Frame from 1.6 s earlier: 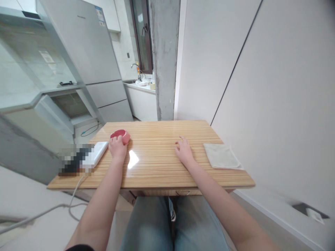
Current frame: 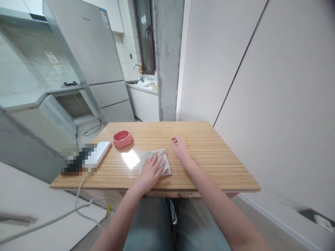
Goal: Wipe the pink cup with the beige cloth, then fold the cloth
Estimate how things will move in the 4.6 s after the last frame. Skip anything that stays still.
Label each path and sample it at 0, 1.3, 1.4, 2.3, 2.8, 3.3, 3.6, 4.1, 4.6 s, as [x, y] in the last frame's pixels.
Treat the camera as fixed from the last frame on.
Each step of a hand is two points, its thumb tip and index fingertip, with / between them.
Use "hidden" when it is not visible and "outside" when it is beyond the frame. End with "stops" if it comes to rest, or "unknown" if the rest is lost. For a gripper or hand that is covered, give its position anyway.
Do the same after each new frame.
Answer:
pink cup: [123, 139] [123, 139] [123, 139] [146, 131] [177, 142] [177, 144] [179, 142] [179, 142] [175, 144]
beige cloth: [156, 162] [111, 167] [111, 167] [111, 167] [111, 167] [111, 167] [125, 166] [164, 161] [179, 141]
left hand: [161, 168]/[162, 160] [175, 147]/[176, 145] [175, 147]/[176, 144] [152, 136]/[153, 132] [181, 149]/[184, 146] [119, 154]/[121, 147] [121, 162]/[111, 153] [163, 157]/[160, 154] [170, 143]/[170, 143]
right hand: [174, 142]/[172, 142] [176, 146]/[172, 141] [176, 147]/[173, 140] [181, 141]/[179, 139] [183, 139]/[182, 134] [186, 136]/[184, 134] [190, 135]/[188, 133] [171, 156]/[168, 142] [179, 148]/[176, 145]

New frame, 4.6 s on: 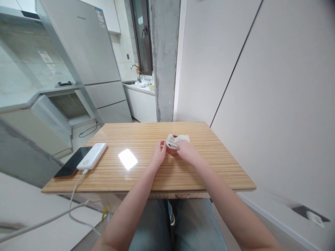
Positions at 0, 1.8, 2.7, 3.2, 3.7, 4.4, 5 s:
pink cup: [172, 145] [166, 137] [164, 136] stops
left hand: [168, 144]/[168, 144] [165, 138]/[156, 133] [164, 138]/[156, 132] stops

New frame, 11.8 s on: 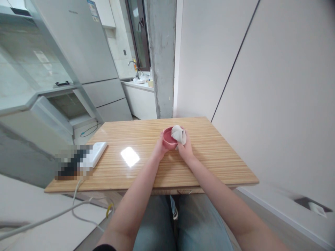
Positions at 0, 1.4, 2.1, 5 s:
pink cup: [170, 137] [162, 133] [167, 133] [172, 139]
beige cloth: [179, 135] [169, 135] [174, 134] [184, 133]
left hand: [164, 131]/[172, 132] [160, 130]/[164, 127] [161, 131]/[166, 128] [168, 134]/[167, 134]
right hand: [177, 140]/[180, 128] [167, 144]/[168, 132] [170, 142]/[170, 132] [181, 132]/[176, 138]

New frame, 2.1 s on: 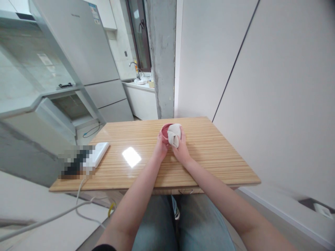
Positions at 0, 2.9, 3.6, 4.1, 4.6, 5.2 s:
pink cup: [167, 133] [173, 140] [170, 138] [166, 136] [165, 136] [171, 137]
beige cloth: [175, 135] [185, 134] [183, 137] [178, 145] [176, 146] [182, 144]
left hand: [161, 131]/[167, 128] [169, 135]/[168, 135] [165, 133]/[163, 135] [162, 134]/[160, 134] [161, 133]/[161, 133] [165, 133]/[165, 136]
right hand: [171, 143]/[170, 133] [182, 133]/[177, 139] [180, 134]/[176, 137] [177, 135]/[174, 135] [177, 136]/[174, 137] [179, 135]/[177, 134]

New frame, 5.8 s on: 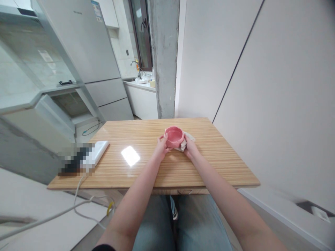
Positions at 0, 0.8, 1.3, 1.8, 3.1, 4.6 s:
pink cup: [174, 137] [171, 138] [172, 140] [172, 139] [199, 133] [210, 132]
beige cloth: [185, 142] [182, 145] [184, 144] [184, 144] [176, 148] [172, 148]
left hand: [169, 134]/[166, 135] [164, 133]/[163, 135] [166, 134]/[166, 134] [165, 133]/[168, 133] [178, 147]/[178, 144] [178, 161]/[177, 157]
right hand: [182, 134]/[180, 134] [178, 135]/[177, 135] [179, 135]/[178, 135] [180, 135]/[178, 135] [205, 131]/[204, 129] [182, 153]/[187, 156]

